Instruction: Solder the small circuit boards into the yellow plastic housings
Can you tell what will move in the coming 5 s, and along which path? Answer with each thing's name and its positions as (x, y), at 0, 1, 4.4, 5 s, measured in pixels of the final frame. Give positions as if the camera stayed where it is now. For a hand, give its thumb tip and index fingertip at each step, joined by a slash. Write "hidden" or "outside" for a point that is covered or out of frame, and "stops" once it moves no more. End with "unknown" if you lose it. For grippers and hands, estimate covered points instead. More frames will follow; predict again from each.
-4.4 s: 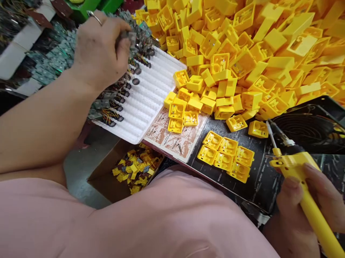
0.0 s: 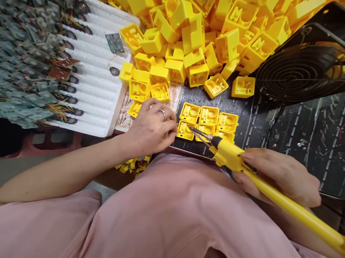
yellow soldering gun: (236, 160) (224, 163) hidden (223, 148)
left hand: (175, 127)/(171, 132) (174, 128)/(172, 132) (175, 115)/(173, 117) (176, 116)/(174, 117)
right hand: (231, 169)/(234, 161) (220, 166)/(228, 170) unknown

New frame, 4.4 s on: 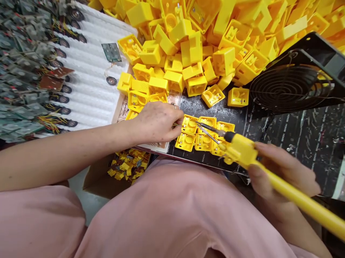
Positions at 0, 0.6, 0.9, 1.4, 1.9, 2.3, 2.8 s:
yellow soldering gun: hidden (223, 158) (223, 158) (234, 158) (235, 149) (228, 148) (235, 150)
left hand: (175, 125)/(173, 126) (176, 125)/(173, 125) (177, 125)/(174, 124) (177, 125)/(175, 123) (179, 116)/(179, 118) stops

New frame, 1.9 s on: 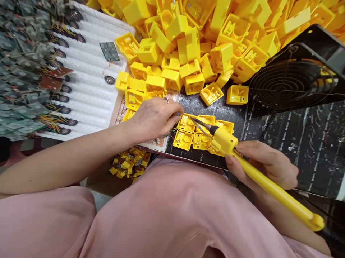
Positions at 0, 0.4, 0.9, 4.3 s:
yellow soldering gun: (232, 148) (225, 147) (232, 149) (259, 172)
left hand: (177, 114)/(177, 116) (178, 114)/(176, 117) (178, 114)/(175, 117) (198, 127)/(191, 131)
right hand: (225, 155)/(235, 146) (218, 152)/(223, 156) (234, 157)/(233, 160) (254, 180)/(270, 169)

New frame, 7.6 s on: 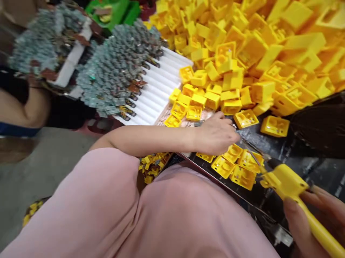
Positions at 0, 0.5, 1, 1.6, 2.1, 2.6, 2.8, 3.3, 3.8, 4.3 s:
yellow soldering gun: (287, 193) (300, 187) (318, 179) (299, 180) outside (264, 219) (257, 213) (271, 221) (278, 217) (265, 223)
small wired circuit board: hidden hidden (220, 134) (253, 155) (209, 136) (203, 131) stops
left hand: (227, 142)/(225, 144) (141, 66)/(136, 74) (238, 126)/(228, 133) (265, 153)/(259, 158) (213, 152)/(210, 155) (221, 153)/(211, 153) (222, 153)/(212, 154) (221, 152)/(210, 153) (214, 155)/(214, 160) (215, 158)/(207, 161)

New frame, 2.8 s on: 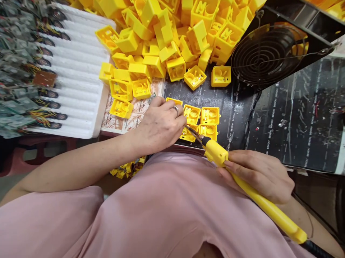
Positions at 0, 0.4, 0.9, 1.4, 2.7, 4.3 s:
yellow soldering gun: (223, 158) (233, 159) (236, 152) (230, 163) hidden (243, 96)
small wired circuit board: (156, 105) (157, 104) (158, 104) (159, 104) hidden (129, 126)
left hand: (183, 120)/(176, 126) (183, 120)/(175, 126) (178, 126)/(180, 131) (179, 128)/(174, 135) (179, 129)/(173, 134) (137, 53)/(124, 66)
right hand: (219, 164)/(225, 168) (232, 167)/(235, 171) (237, 160)/(243, 146) (231, 173)/(236, 174) unknown

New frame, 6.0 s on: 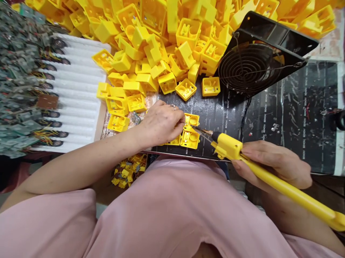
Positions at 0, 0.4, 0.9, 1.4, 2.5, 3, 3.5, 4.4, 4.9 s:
yellow soldering gun: (235, 152) (223, 150) (243, 148) (234, 144) hidden hidden hidden hidden (235, 169)
small wired circuit board: hidden hidden hidden hidden hidden (16, 18) (174, 116) hidden hidden
left hand: (180, 121)/(178, 124) (182, 120)/(177, 124) (182, 120)/(176, 124) (181, 114)/(178, 118) (181, 112)/(185, 116) (34, 32)/(36, 35) (171, 117)/(174, 104) (180, 134)/(182, 137) (180, 131)/(177, 133)
right hand: (229, 157)/(238, 157) (217, 156)/(225, 160) (247, 160)/(243, 157) (227, 148)/(237, 138) unknown

